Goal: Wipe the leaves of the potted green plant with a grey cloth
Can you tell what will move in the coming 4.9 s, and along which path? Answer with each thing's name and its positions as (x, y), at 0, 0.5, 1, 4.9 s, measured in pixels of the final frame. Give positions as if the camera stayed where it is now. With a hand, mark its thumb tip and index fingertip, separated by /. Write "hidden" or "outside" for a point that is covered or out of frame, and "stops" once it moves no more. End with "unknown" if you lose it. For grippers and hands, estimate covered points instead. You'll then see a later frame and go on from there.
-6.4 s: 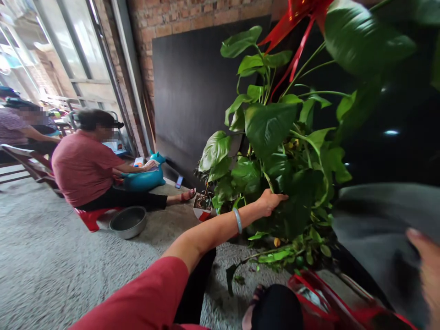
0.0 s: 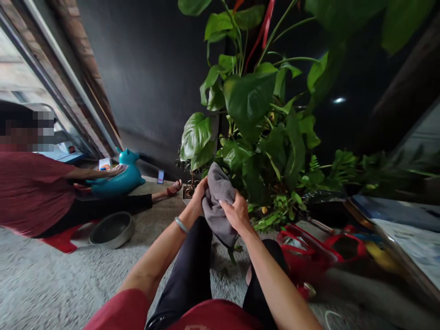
grey cloth: (220, 204) (223, 211) (226, 218) (283, 219)
right hand: (224, 197)/(229, 188) (338, 226)/(355, 226) (399, 240)/outside (280, 208)/(293, 202)

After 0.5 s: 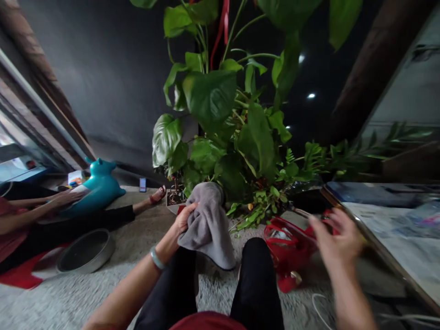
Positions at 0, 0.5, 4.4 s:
grey cloth: (204, 214) (209, 221) (261, 216)
right hand: (311, 215)/(326, 213) (366, 220)/(403, 228) (255, 206)/(270, 197)

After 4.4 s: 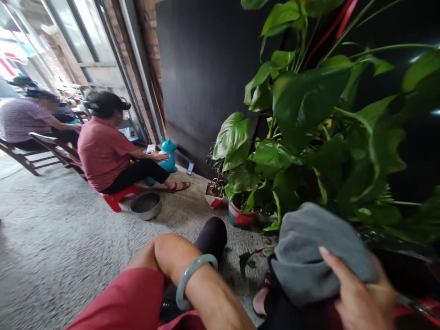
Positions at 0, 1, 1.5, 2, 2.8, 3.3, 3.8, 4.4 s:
grey cloth: (318, 254) (256, 236) (312, 219) (314, 219) (318, 219) (311, 228) (300, 205) (276, 229)
right hand: (316, 240)/(336, 237) (260, 242)/(263, 230) (312, 223)/(331, 219) unknown

